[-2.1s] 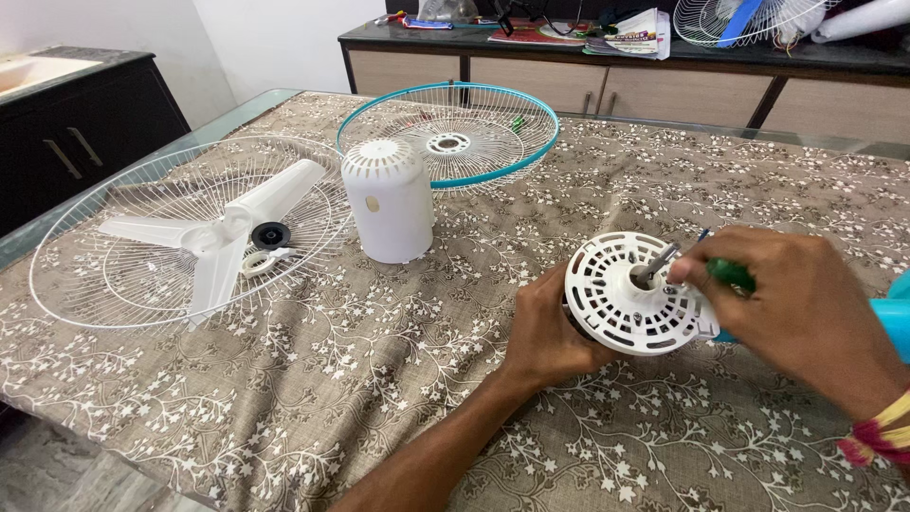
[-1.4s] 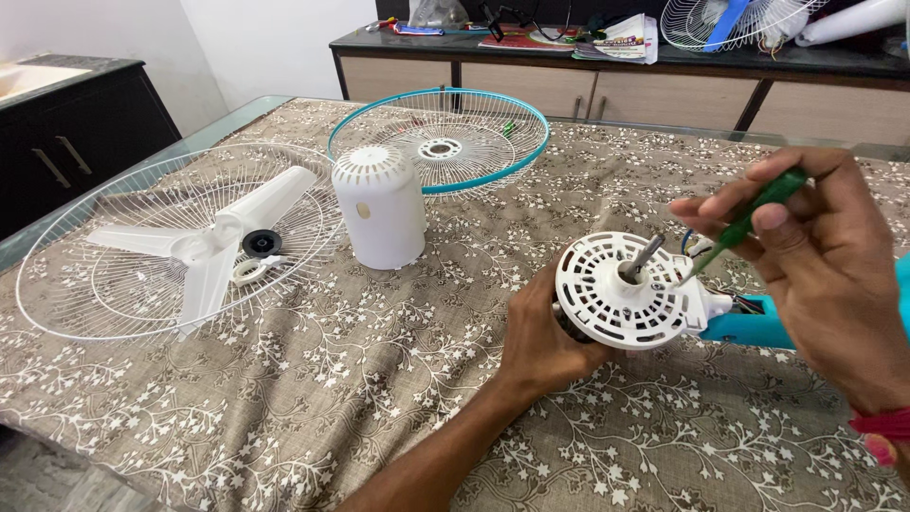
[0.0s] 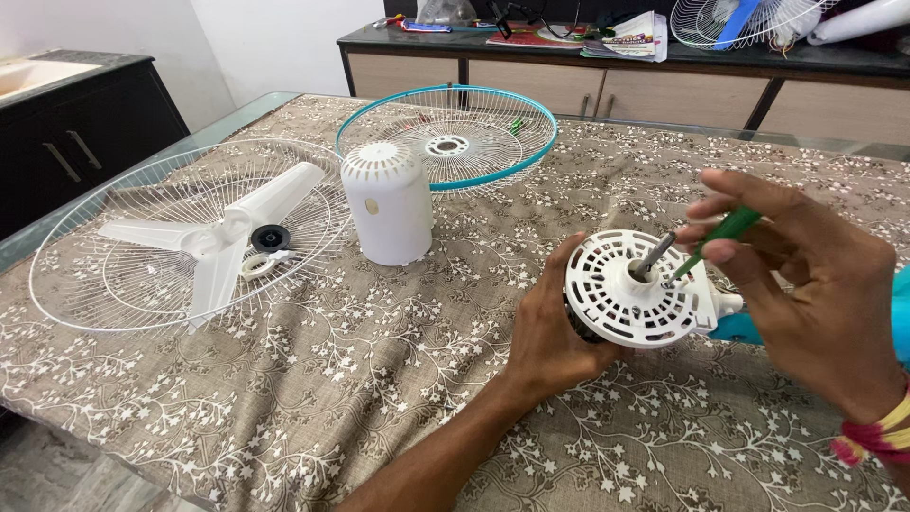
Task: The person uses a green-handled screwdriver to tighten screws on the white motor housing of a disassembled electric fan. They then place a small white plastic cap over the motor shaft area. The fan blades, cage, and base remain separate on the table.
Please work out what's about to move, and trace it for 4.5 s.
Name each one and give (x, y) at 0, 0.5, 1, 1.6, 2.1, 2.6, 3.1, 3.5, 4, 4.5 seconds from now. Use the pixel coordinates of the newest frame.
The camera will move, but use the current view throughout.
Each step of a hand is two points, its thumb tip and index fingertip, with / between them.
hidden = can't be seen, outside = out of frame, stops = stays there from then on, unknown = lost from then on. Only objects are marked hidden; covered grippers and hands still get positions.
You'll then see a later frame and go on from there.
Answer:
green-handled screwdriver: (718, 239) (731, 236) (732, 240) (732, 242) (726, 239) (730, 234) (736, 242) (735, 238) (611, 178) (492, 120)
left hand: (630, 334)/(581, 231) (631, 337)/(583, 234) (628, 337)/(581, 232) (630, 338)/(582, 231) (625, 335)/(582, 233) (625, 333)/(580, 232) (631, 333)/(583, 231) (629, 336)/(581, 232) (628, 330)/(579, 229) (621, 335)/(587, 256)
right hand: (710, 244)/(706, 178) (730, 234)/(730, 176) (723, 241)/(731, 185) (741, 231)/(747, 196) (735, 227)/(739, 190) (743, 228)/(738, 169) (734, 239)/(738, 184) (739, 226)/(737, 186) (726, 220)/(709, 209) (455, 152)/(463, 141)

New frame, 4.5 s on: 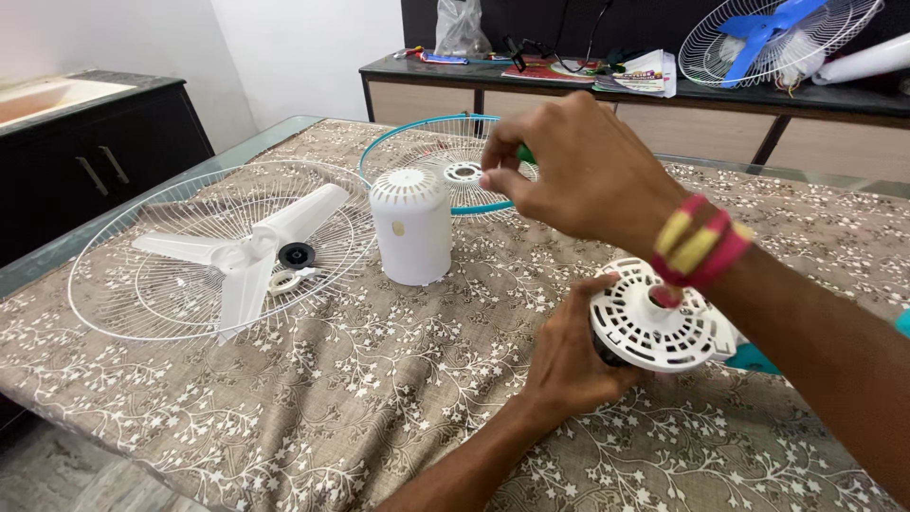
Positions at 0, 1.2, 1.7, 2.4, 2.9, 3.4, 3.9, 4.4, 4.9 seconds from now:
green-handled screwdriver: (525, 154) hidden (516, 355) (786, 268) (723, 297) (712, 300) (707, 300) (717, 297) (714, 296)
white fan motor housing on teal stand: (658, 316) (657, 323) (661, 329) (657, 331) (660, 343) (661, 338) stops
left hand: (641, 362)/(609, 283) (608, 335)/(607, 292) (652, 377)/(608, 299) (640, 370)/(612, 291) (647, 374)/(610, 295) (643, 369)/(605, 310) (649, 368)/(606, 307) (650, 371)/(606, 295) (648, 372)/(611, 295)
right hand: (489, 182)/(496, 172) (456, 287)/(457, 283) (472, 365)/(476, 348) (703, 281)/(712, 271) (672, 313)/(665, 289) (678, 310)/(661, 291) (682, 315)/(667, 304) (682, 311)/(662, 294) (692, 313)/(670, 297)

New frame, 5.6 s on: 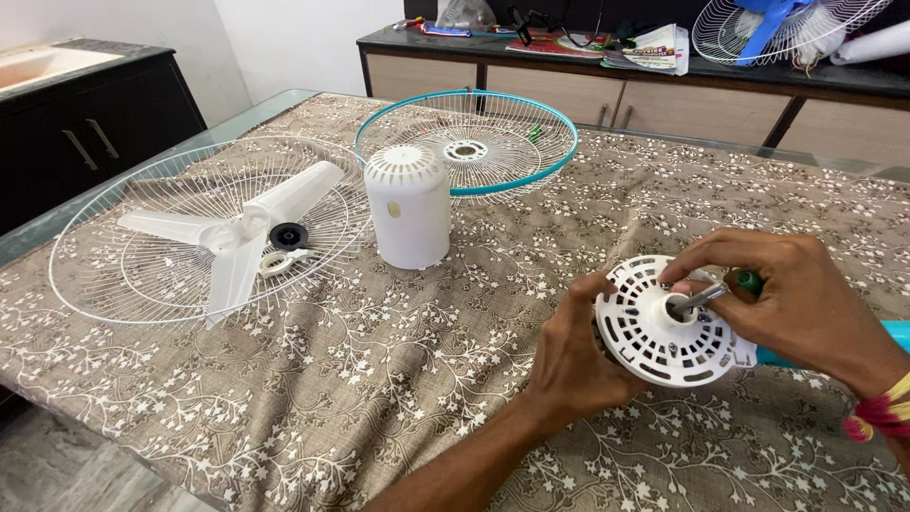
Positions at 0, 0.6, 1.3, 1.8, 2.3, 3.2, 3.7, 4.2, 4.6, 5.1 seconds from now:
green-handled screwdriver: (745, 282) (739, 300) (741, 293) (726, 292) (725, 290) (728, 289) (725, 294) (735, 285) (743, 290) (752, 296)
left hand: (663, 360)/(612, 282) (661, 368)/(630, 275) (660, 369)/(625, 281) (654, 374)/(620, 296) (656, 374)/(616, 296) (651, 361)/(617, 285) stops
right hand: (703, 296)/(675, 280) (715, 308)/(680, 285) (721, 298)/(681, 278) (705, 305)/(671, 277) (679, 297)/(671, 281) (732, 306)/(680, 278) (702, 304)/(684, 281) (698, 293)/(669, 269) (689, 307)/(671, 282) (728, 289)/(696, 281)

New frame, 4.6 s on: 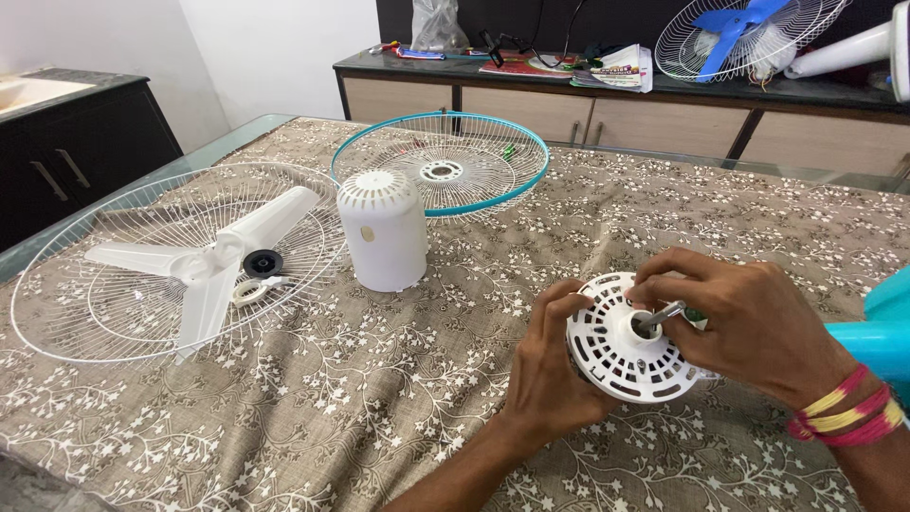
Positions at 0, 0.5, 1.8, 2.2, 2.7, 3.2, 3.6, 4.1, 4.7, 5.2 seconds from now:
green-handled screwdriver: (705, 303) (714, 308) (689, 273) (681, 269) (677, 265) (661, 265) (659, 272) (665, 267) (673, 260) (664, 268)
left hand: (627, 377)/(583, 298) (634, 384)/(585, 303) (631, 387)/(618, 308) (634, 392)/(624, 309) stops
right hand: (656, 321)/(638, 297) (691, 302)/(662, 295) (692, 256)/(706, 241) (704, 264)/(675, 199) (697, 264)/(670, 217) (667, 282)/(652, 217) (658, 273)/(653, 213) (653, 281)/(658, 230) (674, 268)/(667, 203) (663, 272)/(651, 218)

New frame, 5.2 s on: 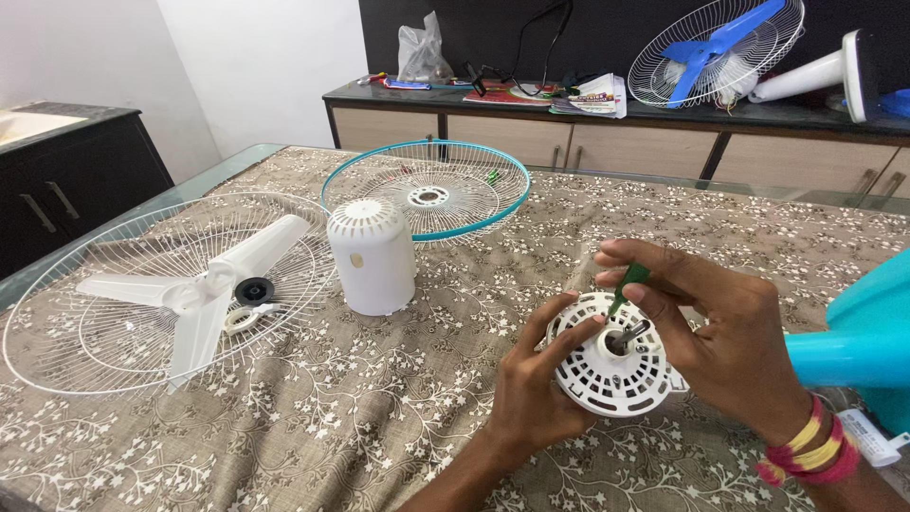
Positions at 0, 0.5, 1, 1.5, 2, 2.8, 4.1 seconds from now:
green-handled screwdriver: (627, 286) (627, 285) (615, 285) (669, 253) (644, 278) (646, 285) (634, 308)
right hand: (627, 290)/(613, 241) (614, 296)/(613, 230) (597, 301)/(600, 256) (669, 247)/(661, 192) (658, 272)/(628, 243) (662, 282)/(640, 266) (695, 316)/(649, 283)

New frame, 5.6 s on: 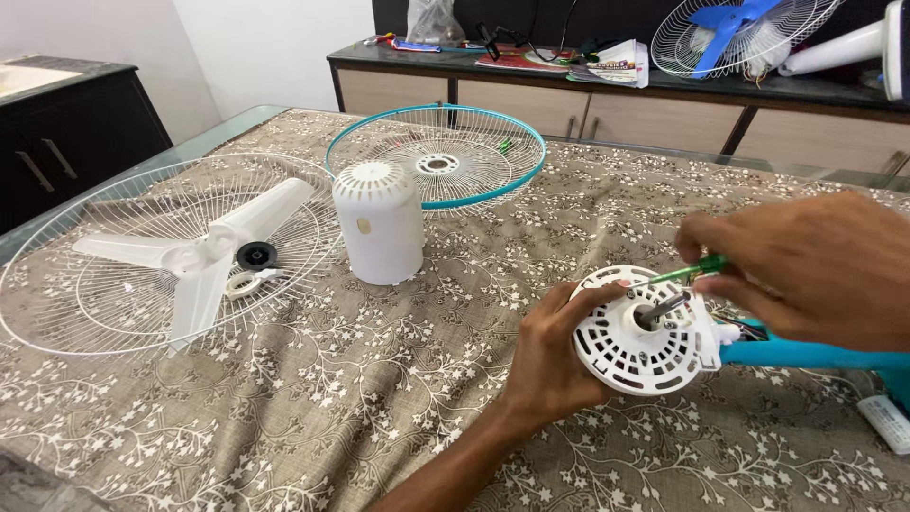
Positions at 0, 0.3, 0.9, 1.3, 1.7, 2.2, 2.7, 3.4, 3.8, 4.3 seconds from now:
green-handled screwdriver: (697, 269) (758, 253) (779, 259) (746, 278) (741, 281) (740, 282) (741, 287) (727, 294) (734, 290) (731, 299)
right hand: (705, 292)/(705, 266) (748, 264)/(738, 243) (783, 257)/(805, 192) (736, 283)/(770, 226) (734, 288)/(764, 225) (730, 290)/(763, 227) (740, 282)/(776, 227) (738, 297)/(732, 249) (745, 296)/(737, 241) (725, 322)/(725, 261)

